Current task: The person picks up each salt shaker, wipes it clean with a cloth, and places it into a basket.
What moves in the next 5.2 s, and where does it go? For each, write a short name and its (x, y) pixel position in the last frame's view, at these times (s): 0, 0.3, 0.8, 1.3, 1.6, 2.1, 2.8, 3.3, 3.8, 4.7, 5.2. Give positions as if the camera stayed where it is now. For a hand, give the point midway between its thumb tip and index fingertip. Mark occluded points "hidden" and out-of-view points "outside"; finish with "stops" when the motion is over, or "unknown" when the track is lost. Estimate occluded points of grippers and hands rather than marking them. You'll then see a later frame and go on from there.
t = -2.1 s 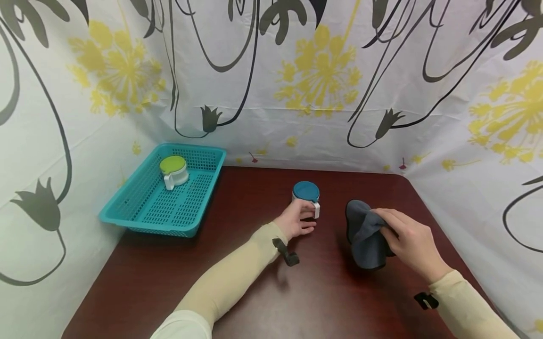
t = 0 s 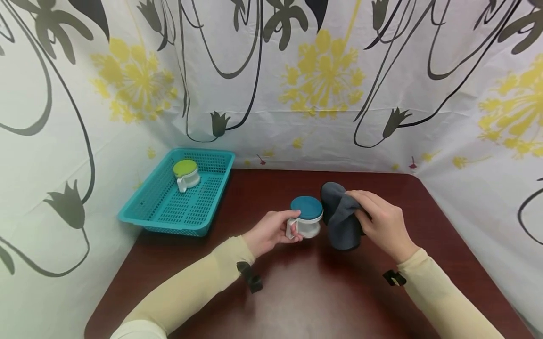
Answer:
white salt shaker with blue lid: (306, 216) (303, 214) (293, 211) (291, 209) (291, 209) (296, 223) (284, 213) (284, 207) (284, 208) (282, 208) (279, 207)
dark gray cloth: (341, 218) (329, 219) (309, 213) (310, 210) (309, 209) (306, 216) (304, 211) (304, 214) (302, 216) (299, 219) (298, 219)
left hand: (306, 216) (303, 218) (297, 217) (298, 216) (299, 218) (298, 227) (291, 219) (287, 215) (286, 219) (282, 219) (282, 215)
right hand: (356, 202) (341, 204) (315, 221) (306, 228) (307, 225) (310, 208) (305, 233) (308, 237) (305, 227) (309, 223) (303, 228)

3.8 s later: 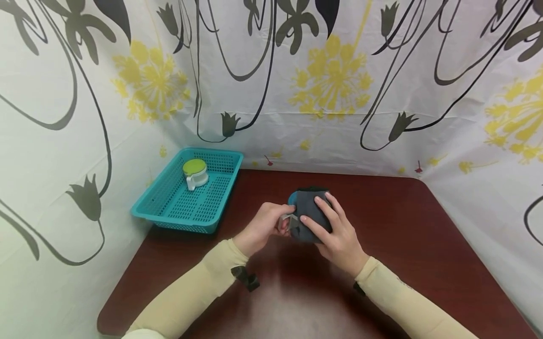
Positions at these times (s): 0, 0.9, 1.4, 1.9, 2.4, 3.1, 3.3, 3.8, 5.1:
white salt shaker with blue lid: (293, 206) (291, 206) (288, 205) (296, 211) (297, 213) (289, 207) (288, 206) (286, 206) (295, 224)
left hand: (295, 217) (291, 216) (291, 213) (291, 217) (289, 219) (287, 215) (286, 214) (284, 214) (285, 231)
right hand: (314, 225) (317, 221) (312, 226) (322, 215) (326, 206) (314, 208) (313, 207) (313, 216) (323, 212)

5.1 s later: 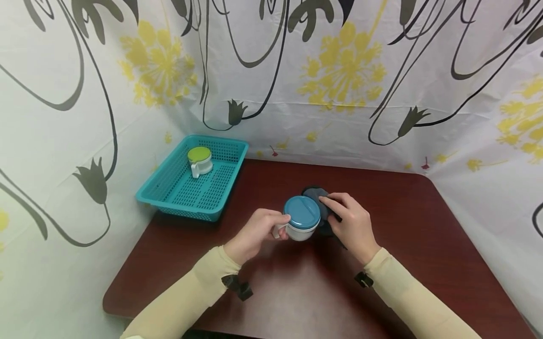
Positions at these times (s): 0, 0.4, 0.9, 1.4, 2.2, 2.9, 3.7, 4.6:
white salt shaker with blue lid: (302, 217) (298, 213) (294, 208) (298, 215) (302, 227) (295, 218) (307, 235) (302, 230)
dark gray cloth: (322, 208) (320, 210) (319, 221) (322, 217) (325, 221) stops
right hand: (330, 206) (329, 209) (324, 219) (328, 215) (327, 212) (328, 219) stops

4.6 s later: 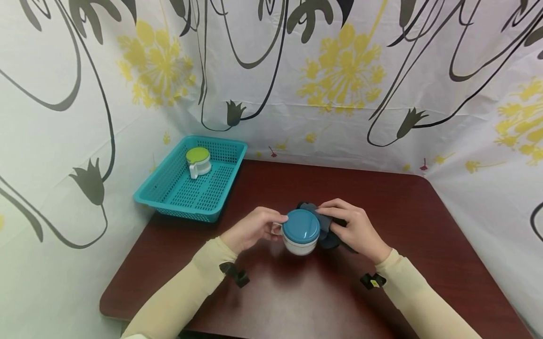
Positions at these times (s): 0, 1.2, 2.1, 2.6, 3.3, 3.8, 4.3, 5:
white salt shaker with blue lid: (301, 232) (308, 232) (309, 244) (301, 232) (304, 219) (298, 232) (301, 230) (301, 223)
dark gray cloth: (326, 226) (332, 227) (330, 230) (326, 221) (332, 205) (304, 214) (303, 207) (307, 202)
left hand: (291, 223) (294, 229) (303, 233) (292, 226) stops
right hand: (329, 217) (330, 218) (316, 229) (333, 210) (340, 194) (306, 217) (312, 210) (315, 207)

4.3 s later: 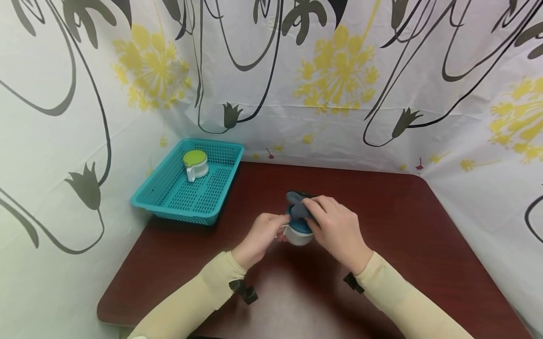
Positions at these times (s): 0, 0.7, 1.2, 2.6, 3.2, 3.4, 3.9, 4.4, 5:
dark gray cloth: (300, 207) (304, 203) (295, 212) (299, 207) (293, 215) (295, 213) (304, 205) (310, 205) (296, 214)
left hand: (291, 226) (289, 225) (286, 225) (288, 227) (286, 230) (292, 234) (297, 240) (292, 237) (292, 237)
right hand: (310, 210) (312, 207) (304, 218) (306, 212) (301, 218) (301, 215) (308, 207) (314, 207) (303, 217)

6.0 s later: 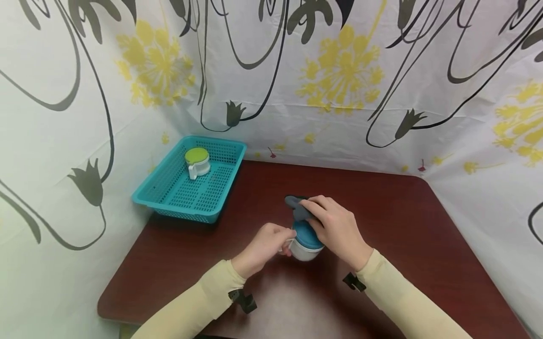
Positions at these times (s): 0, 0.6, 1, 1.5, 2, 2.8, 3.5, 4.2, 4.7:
white salt shaker with blue lid: (306, 241) (303, 240) (296, 225) (284, 193) (249, 164) (217, 158) (219, 166) (219, 170) (217, 170)
dark gray cloth: (301, 210) (299, 216) (307, 224) (336, 214) (362, 208) (393, 212) (394, 227) (388, 231) (380, 235)
left hand: (295, 240) (293, 234) (290, 227) (273, 200) (239, 170) (211, 153) (212, 157) (213, 165) (209, 166)
right hand: (308, 214) (309, 218) (317, 230) (349, 217) (374, 211) (399, 209) (401, 222) (395, 230) (388, 236)

